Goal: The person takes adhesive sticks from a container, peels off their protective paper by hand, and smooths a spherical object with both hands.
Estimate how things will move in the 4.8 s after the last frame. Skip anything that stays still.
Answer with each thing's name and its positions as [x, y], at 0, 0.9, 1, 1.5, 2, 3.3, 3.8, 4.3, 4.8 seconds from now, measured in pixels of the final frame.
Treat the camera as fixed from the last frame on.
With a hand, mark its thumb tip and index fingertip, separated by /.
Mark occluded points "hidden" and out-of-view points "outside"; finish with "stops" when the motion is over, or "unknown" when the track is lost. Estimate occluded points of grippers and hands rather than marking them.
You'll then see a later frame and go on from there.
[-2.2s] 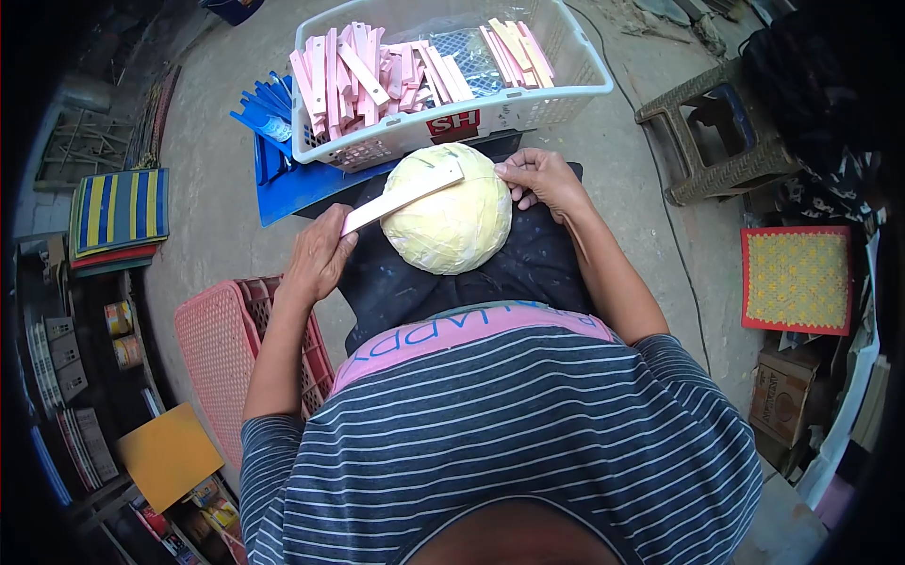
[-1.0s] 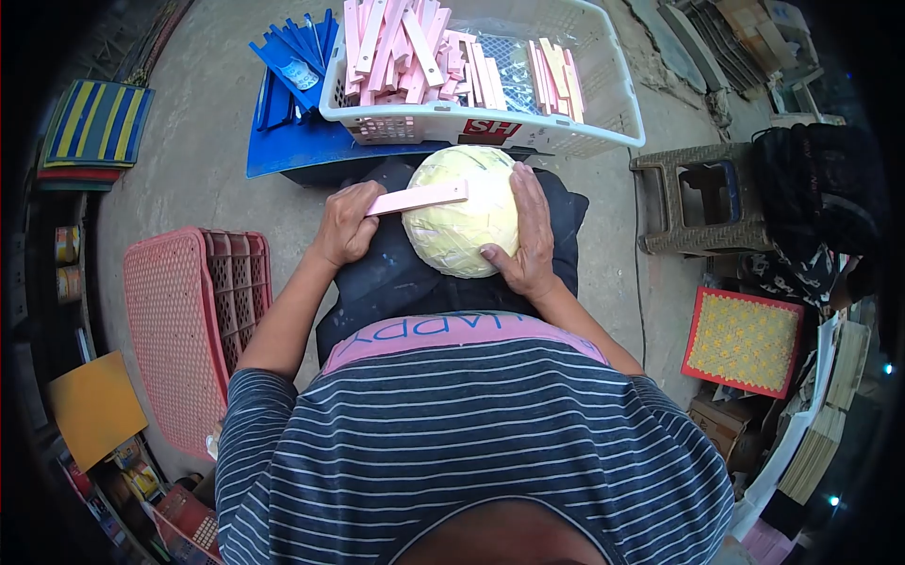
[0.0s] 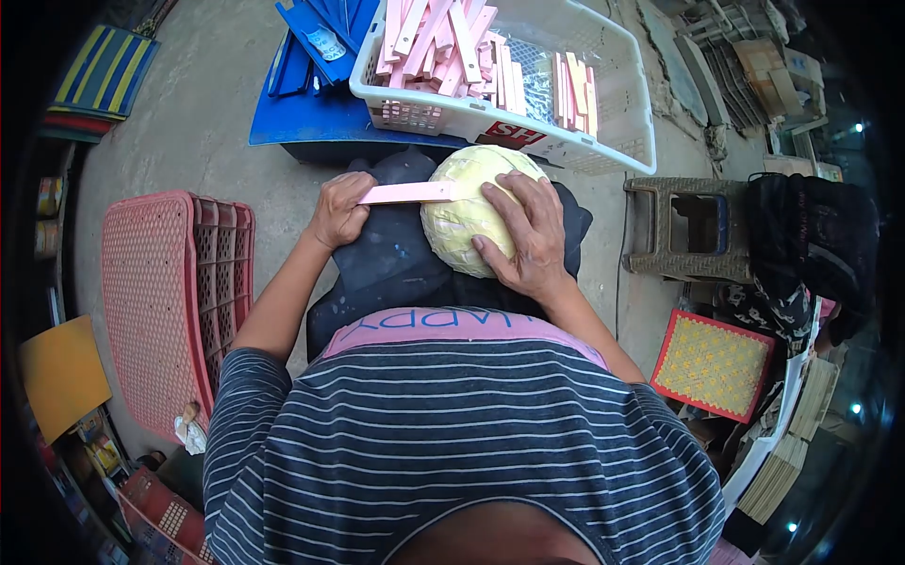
pale yellow paper-wrapped ball: [485, 210] [487, 211] [488, 213] [488, 202] [488, 202] [490, 212] [495, 213] [500, 221] [499, 213]
pink adhesive stick: [407, 192] [324, 166] [323, 164] [344, 134] [385, 35] [526, 95] stops
left hand: [364, 209]/[367, 192] [316, 202]/[331, 199] [314, 201]/[332, 197] [332, 168]/[369, 165] [394, 59]/[415, 54] [434, 171]/[451, 155] [426, 158]/[446, 141] [453, 177]/[470, 153] [460, 145]/[490, 146]
right hand: [480, 239]/[489, 191] [452, 233]/[449, 194] [455, 236]/[450, 196] [489, 236]/[463, 193] [783, 463]/[795, 467] [570, 204]/[555, 181] [571, 212]/[569, 184] [556, 235]/[563, 202] [577, 216]/[573, 197]

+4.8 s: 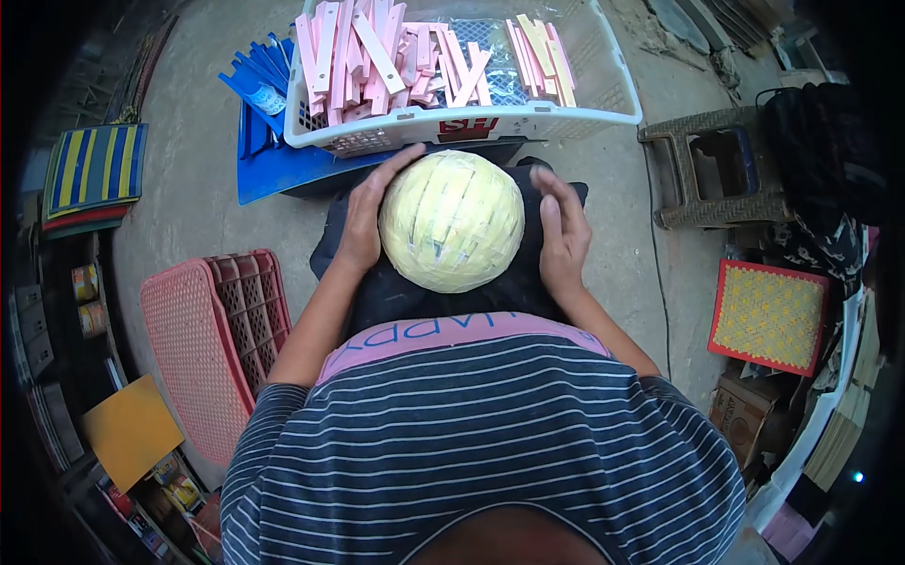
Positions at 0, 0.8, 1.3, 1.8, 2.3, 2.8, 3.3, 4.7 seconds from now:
pink adhesive stick: [537, 47] [537, 47] [539, 44] [445, 27] [350, 127] [353, 132] [351, 141] [366, 148]
left hand: [374, 174]/[420, 155] [460, 176]/[477, 161] [459, 186]/[478, 163] [408, 115]/[388, 63] [325, 118]/[362, 80] [326, 123]/[365, 85] [335, 127]/[366, 103] [348, 129]/[385, 109]
right hand: [541, 201]/[534, 179] [556, 40]/[558, 35] [546, 65]/[551, 62] [484, 94]/[493, 99] [422, 194]/[421, 185] [414, 208]/[407, 195] [408, 213]/[409, 203] [410, 221]/[412, 206]

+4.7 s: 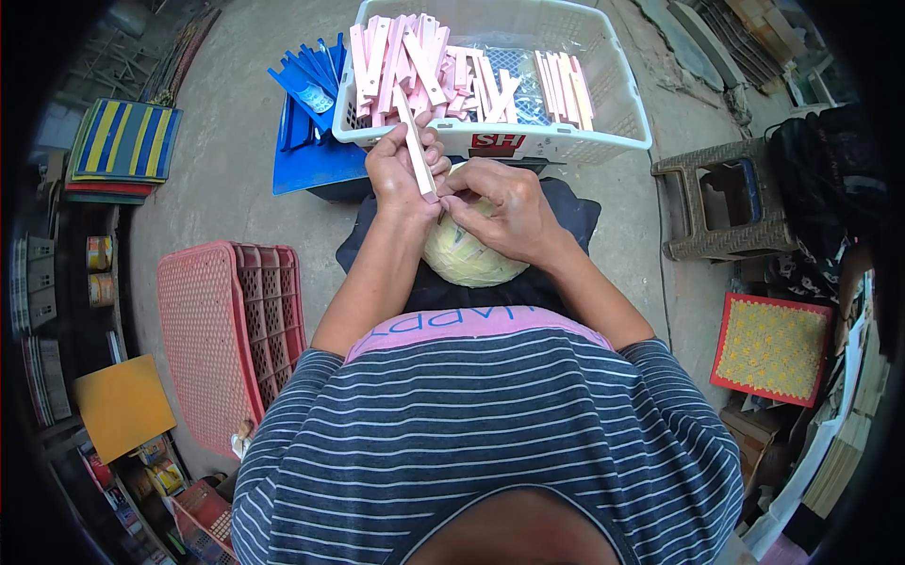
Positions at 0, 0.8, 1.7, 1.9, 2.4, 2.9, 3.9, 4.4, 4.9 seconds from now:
pink adhesive stick: [414, 143] [422, 147] [437, 149] [427, 145] [405, 120] [376, 200] [447, 90] [507, 80] [551, 92]
left hand: [399, 126]/[432, 114] [407, 128]/[447, 118] [422, 131]/[464, 123] [412, 128]/[454, 118] [390, 99]/[432, 87] [364, 191]/[390, 162] [451, 92]/[470, 44] [524, 112]/[522, 69] [522, 163]/[501, 145]
right hand: [450, 204]/[452, 191] [450, 205]/[444, 191] [453, 199]/[455, 187] [459, 190]/[454, 169] [486, 161]/[476, 138] [529, 182]/[512, 176] [469, 158]/[462, 169] [497, 156]/[488, 151] [529, 151]/[519, 141]

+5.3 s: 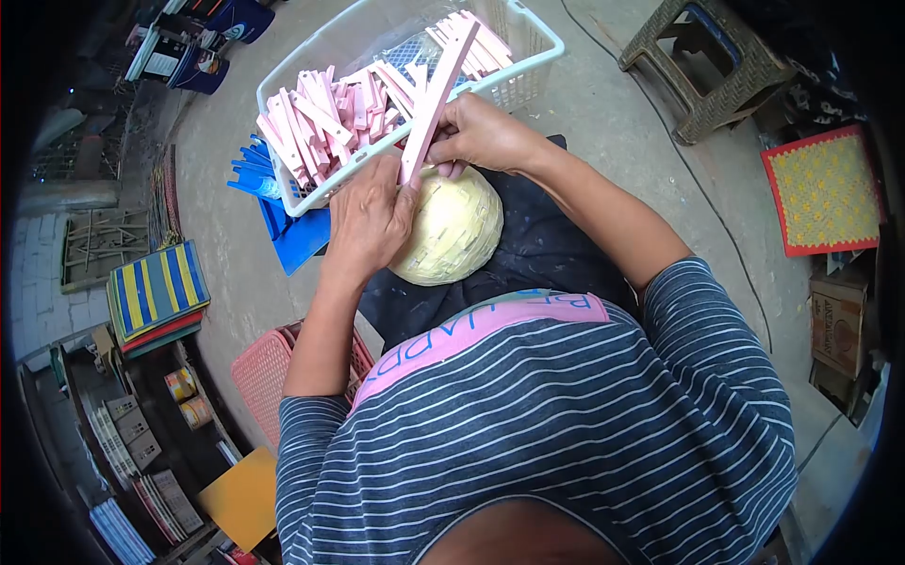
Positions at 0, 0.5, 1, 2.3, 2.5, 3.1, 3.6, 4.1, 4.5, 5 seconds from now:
pink adhesive stick: [438, 102] [441, 133] [439, 137] [417, 185] [416, 189] [419, 174] [413, 186] [389, 221] [388, 232] [388, 247]
left hand: [416, 180]/[396, 176] [410, 194]/[392, 190] [408, 196]/[386, 195] [390, 258]/[374, 248] [393, 251]/[373, 238] [407, 227]/[388, 211] [400, 238]/[385, 219] [369, 281]/[364, 261] [370, 288]/[363, 273] [375, 297]/[368, 284]
right hand: [428, 155]/[415, 150] [453, 152]/[441, 144] [451, 157]/[442, 151] [450, 169]/[441, 159] [453, 194]/[443, 175] [431, 257]/[415, 193] [428, 259]/[415, 192] [423, 253]/[414, 188] [415, 262]/[402, 196] [415, 260]/[396, 208]

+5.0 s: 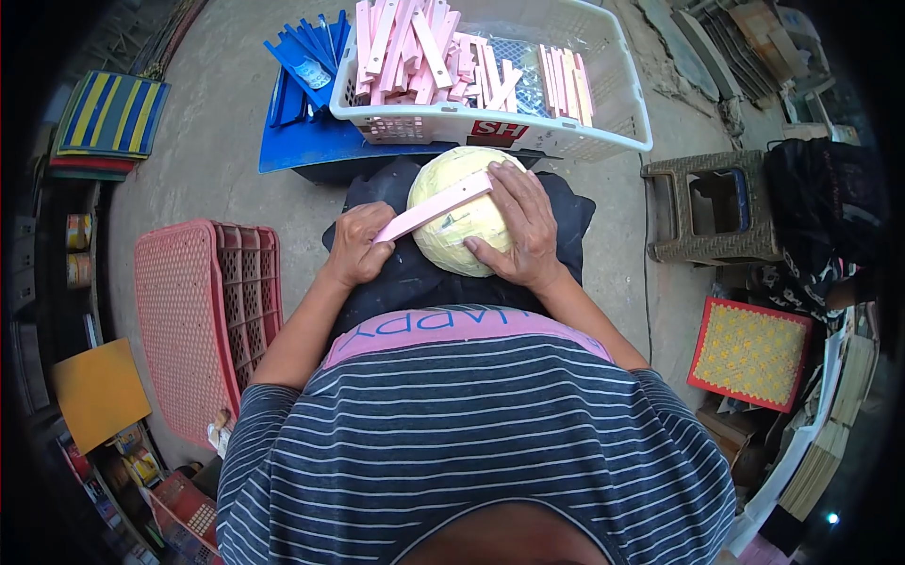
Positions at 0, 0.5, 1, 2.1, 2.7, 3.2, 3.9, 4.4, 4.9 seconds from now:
pale yellow paper-wrapped ball: [472, 210] [465, 211] [459, 214] [456, 213] [453, 212] [457, 213] [487, 211] [483, 208] [494, 210]
pink adhesive stick: [433, 208] [415, 220] [406, 227] [401, 229] [314, 209] [317, 172] [478, 30] [492, 83] [492, 83]
left hand: [390, 248]/[386, 231] [373, 254]/[369, 237] [360, 255]/[357, 240] [351, 255]/[348, 241] [297, 246]/[314, 246] [294, 212]/[319, 214] [483, 41]/[462, 42] [431, 122]/[422, 90] [465, 188]/[470, 146]
right hand: [468, 237]/[487, 181] [470, 233]/[469, 184] [464, 233]/[448, 199] [438, 245]/[417, 220] [426, 248]/[410, 220] [470, 200]/[476, 152] [516, 223]/[530, 170] [558, 165]/[538, 153] [541, 219]/[548, 191]

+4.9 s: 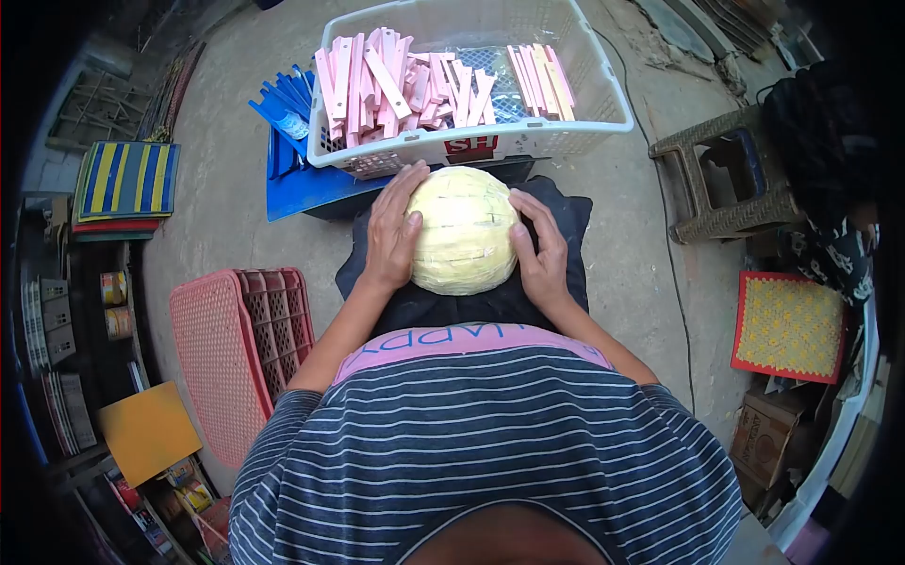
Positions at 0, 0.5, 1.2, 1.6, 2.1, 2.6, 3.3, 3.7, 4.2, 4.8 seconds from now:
pink adhesive stick: [560, 89] [560, 89] [560, 89] [560, 89] [560, 89] [560, 89] [558, 77] [470, 50] [366, 149] [346, 154]
left hand: [420, 217]/[425, 172] [426, 228]/[422, 180] [416, 242]/[418, 193] [394, 244]/[393, 192] [393, 237]/[401, 197] [453, 200]/[458, 171] [442, 193]/[454, 165] [387, 132]/[404, 113] [354, 149]/[385, 141] [340, 157]/[360, 163]
right hand: [512, 229]/[516, 199] [458, 225]/[453, 186] [458, 238]/[454, 200] [481, 200]/[476, 161] [456, 222]/[446, 193] [556, 77]/[559, 68] [561, 85]/[566, 74] [478, 77]/[476, 61] [425, 180]/[419, 162] [403, 221]/[401, 211]

